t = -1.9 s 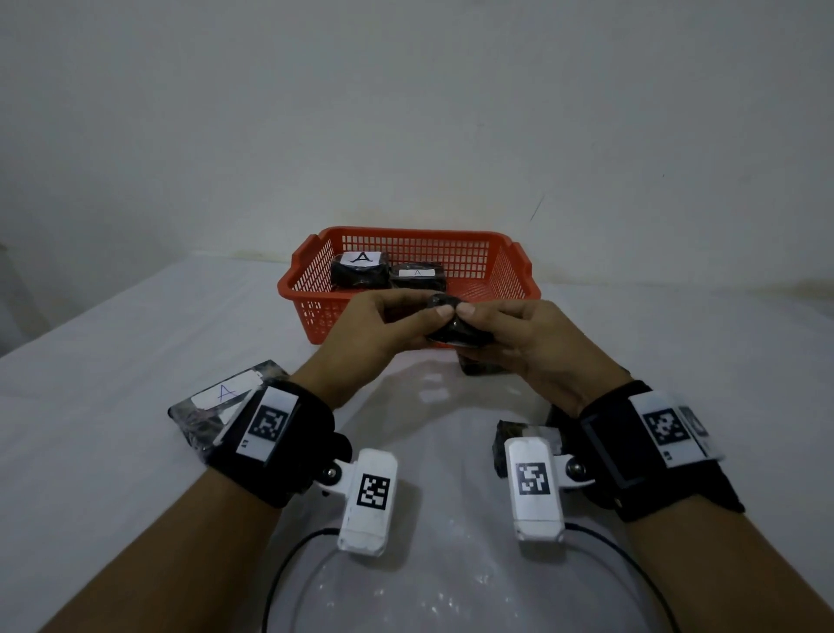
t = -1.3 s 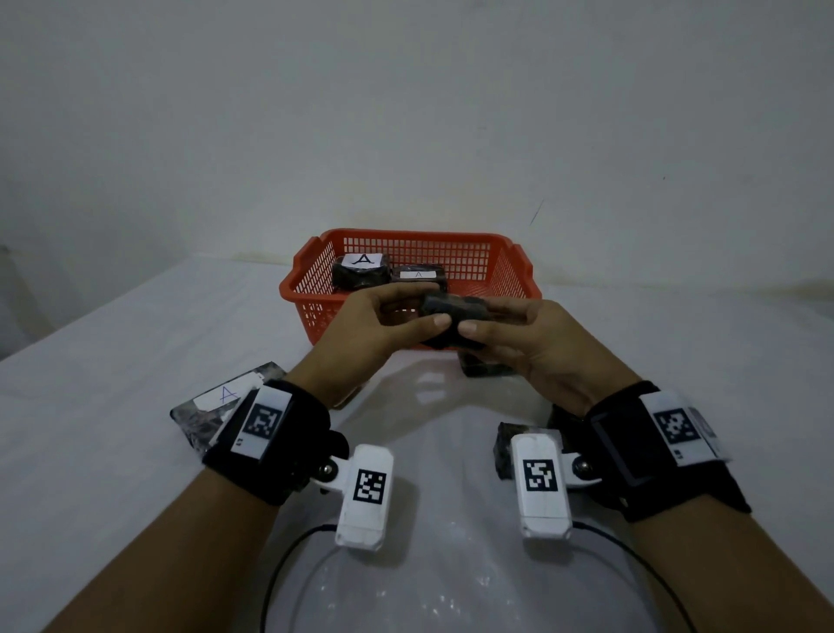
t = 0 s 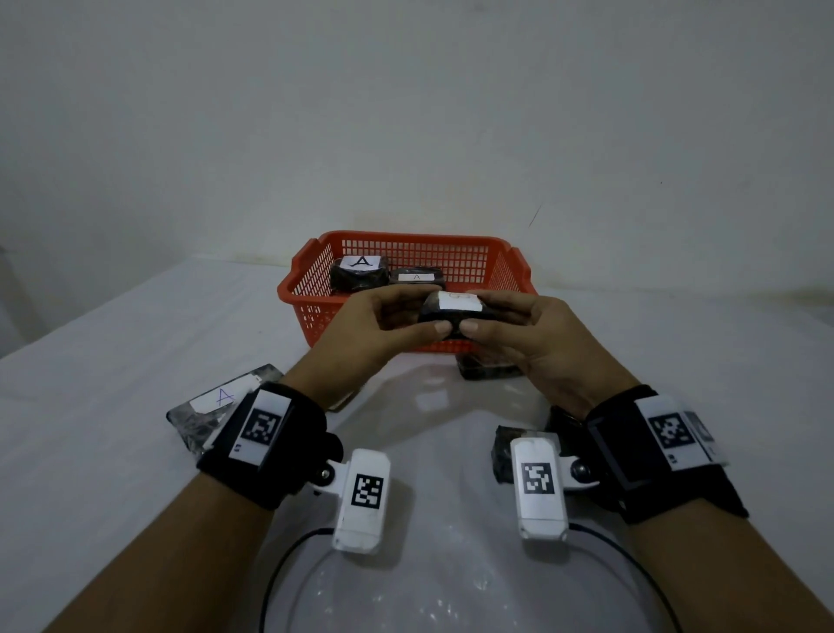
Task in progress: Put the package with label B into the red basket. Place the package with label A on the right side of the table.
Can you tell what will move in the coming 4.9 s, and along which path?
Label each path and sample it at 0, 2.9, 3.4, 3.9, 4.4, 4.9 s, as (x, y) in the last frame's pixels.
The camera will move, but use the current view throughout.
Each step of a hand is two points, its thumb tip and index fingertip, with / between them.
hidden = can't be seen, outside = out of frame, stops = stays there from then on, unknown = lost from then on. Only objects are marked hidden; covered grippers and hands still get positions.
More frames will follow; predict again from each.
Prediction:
small black package with white label: (456, 315) (458, 276) stops
long black package labeled A: (216, 432) (216, 432) (216, 432) (216, 432) (216, 432) (241, 419)
right hand: (470, 330)/(464, 295) (457, 263)/(464, 257) unknown

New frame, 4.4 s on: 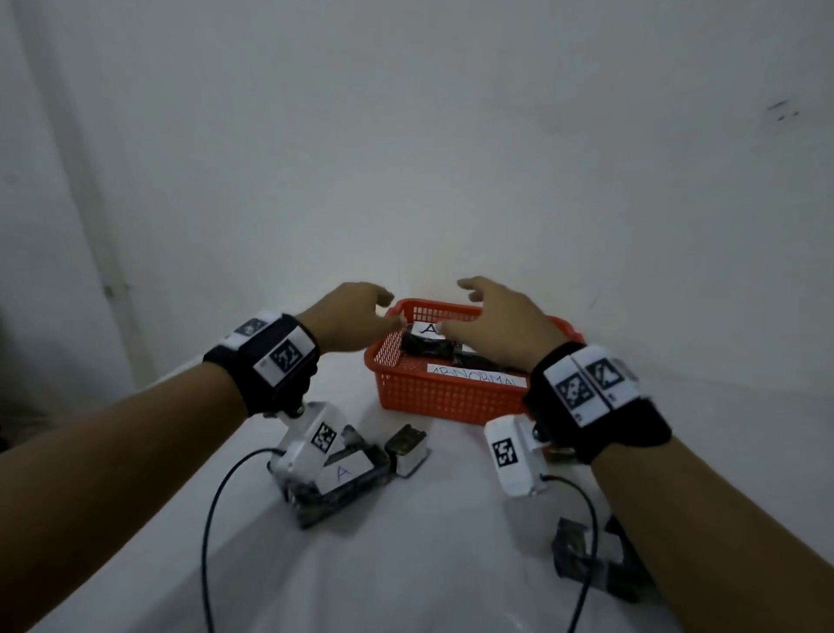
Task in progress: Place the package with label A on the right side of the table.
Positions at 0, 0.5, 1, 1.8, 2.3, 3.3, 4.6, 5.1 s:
long black package labeled A: (344, 480) (350, 472) (350, 470) (484, 386) (515, 386) (512, 385) (522, 403) (520, 403)
left hand: (408, 314)/(393, 297) (355, 469)/(349, 422) (336, 497)/(314, 488) (479, 391)/(479, 369) (506, 398)/(507, 380) (495, 422)/(496, 376) (509, 415)/(506, 386) (494, 403)/(498, 385)
right hand: (435, 321)/(458, 279) (361, 496)/(363, 418) (360, 490)/(350, 459) (515, 393)/(509, 375) (554, 411)/(546, 387) (539, 398)/(523, 390) (545, 419)/(534, 398) (544, 418)/(533, 398)

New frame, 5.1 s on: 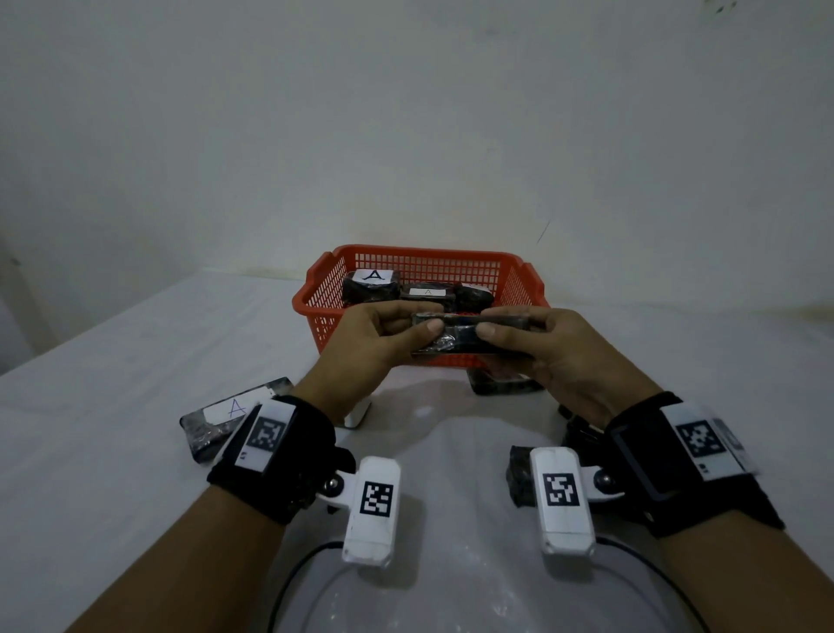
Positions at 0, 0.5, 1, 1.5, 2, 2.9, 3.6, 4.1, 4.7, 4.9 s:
long black package labeled A: (469, 333) (471, 323) (475, 341) (465, 335) (478, 318) (466, 338) (472, 342) (472, 334) (478, 341) (473, 335)
left hand: (435, 324)/(440, 307) (440, 345)/(440, 301) (447, 331)/(455, 318) (437, 357)/(440, 323) (464, 353)/(453, 308) (463, 333)/(481, 319) (483, 369)/(459, 284) (466, 348)/(465, 291) (478, 341)/(472, 308) (474, 330)/(480, 318)
right hand: (488, 331)/(479, 318) (494, 319)/(478, 322) (489, 319)/(480, 326) (490, 327)/(477, 307) (481, 301)/(460, 299) (476, 349)/(453, 319) (471, 329)/(460, 317) (486, 312)/(461, 310) (473, 329)/(464, 331) (485, 324)/(460, 326)

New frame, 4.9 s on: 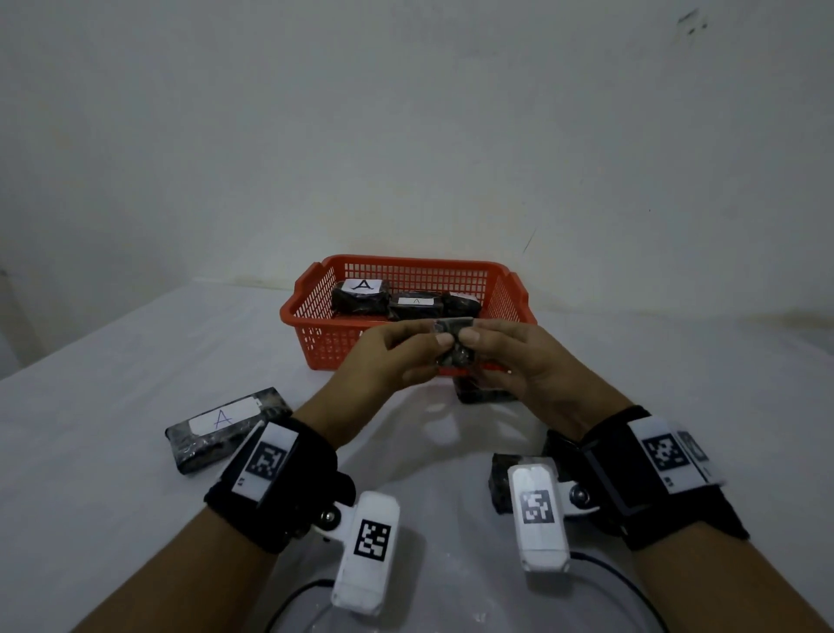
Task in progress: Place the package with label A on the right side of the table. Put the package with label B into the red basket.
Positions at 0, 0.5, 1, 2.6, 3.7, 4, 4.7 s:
long black package labeled A: (455, 345) (435, 323) (527, 321) (743, 374) stops
flat black package labeled B: (485, 392) (485, 392) (485, 392) (485, 392) (485, 392) (485, 389) (463, 315)
left hand: (454, 340)/(461, 328) (404, 293)/(450, 325) (481, 289)/(493, 307) (717, 354)/(690, 351) (480, 393)/(474, 380) (472, 403)/(468, 387) (436, 309)/(449, 305)
right hand: (466, 334)/(443, 335) (453, 362)/(455, 321) (568, 315)/(553, 325) (780, 361)/(808, 377) (492, 404)/(495, 384) (496, 397)/(498, 382) (468, 323)/(470, 323)

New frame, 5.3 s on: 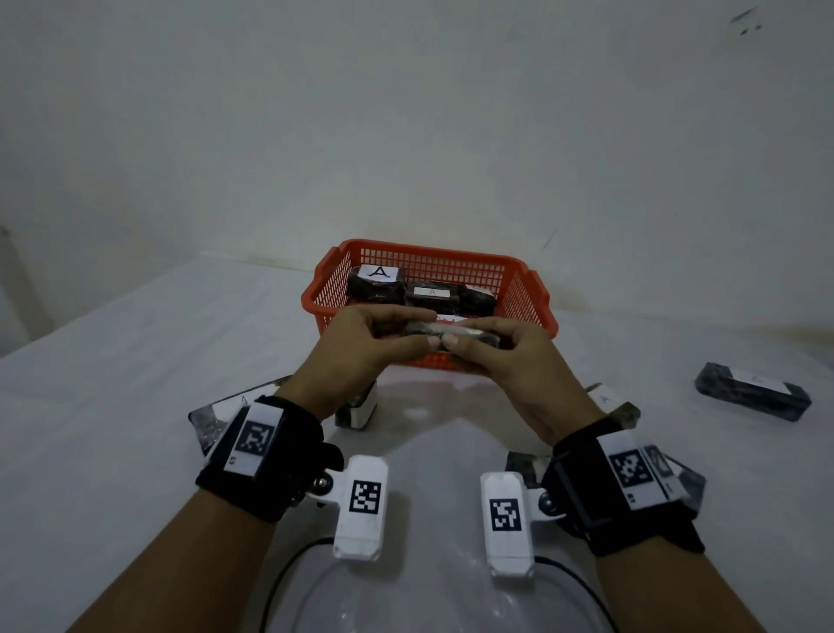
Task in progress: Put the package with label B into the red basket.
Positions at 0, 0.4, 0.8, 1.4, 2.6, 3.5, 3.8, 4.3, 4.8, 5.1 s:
flat black package labeled B: (452, 334) (448, 343) (459, 352) (460, 350) (462, 352) (466, 354) (463, 366) (471, 356) (472, 339) (473, 347)
left hand: (432, 340)/(434, 313) (429, 345)/(434, 319) (437, 358)/(442, 325) (432, 343)/(438, 322) (438, 355)/(443, 332) (448, 373)/(456, 325) (444, 352)/(456, 336) (450, 363)/(454, 336) (455, 362)/(455, 327) (470, 348)/(471, 318)
right hand: (450, 337)/(450, 325) (477, 343)/(476, 329) (468, 363)/(471, 338) (479, 349)/(472, 337) (476, 356)/(471, 341) (482, 354)/(472, 338) (478, 359)/(475, 349) (485, 350)/(487, 327) (502, 319)/(470, 317) (488, 335)/(466, 318)

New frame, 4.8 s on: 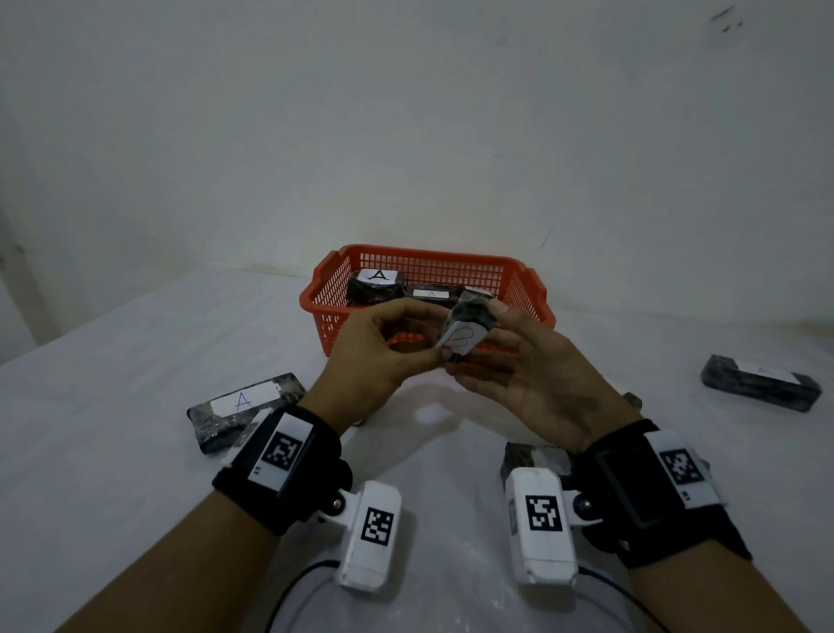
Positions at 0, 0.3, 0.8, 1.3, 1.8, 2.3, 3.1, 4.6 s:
flat black package labeled B: (465, 328) (466, 334) (466, 342) (465, 353) (453, 341) stops
left hand: (449, 352)/(449, 316) (462, 333)/(464, 307) (452, 339)/(468, 331) (456, 376)/(456, 312) (443, 350)/(446, 314) (447, 359)/(459, 321) (448, 356)/(449, 307) (445, 380)/(443, 306)
right hand: (493, 305)/(464, 309) (481, 322)/(460, 308) (481, 340)/(459, 332) (474, 337)/(463, 320) (476, 313)/(462, 315) (470, 326)/(460, 322) (469, 364)/(467, 312) (460, 334)/(453, 324)

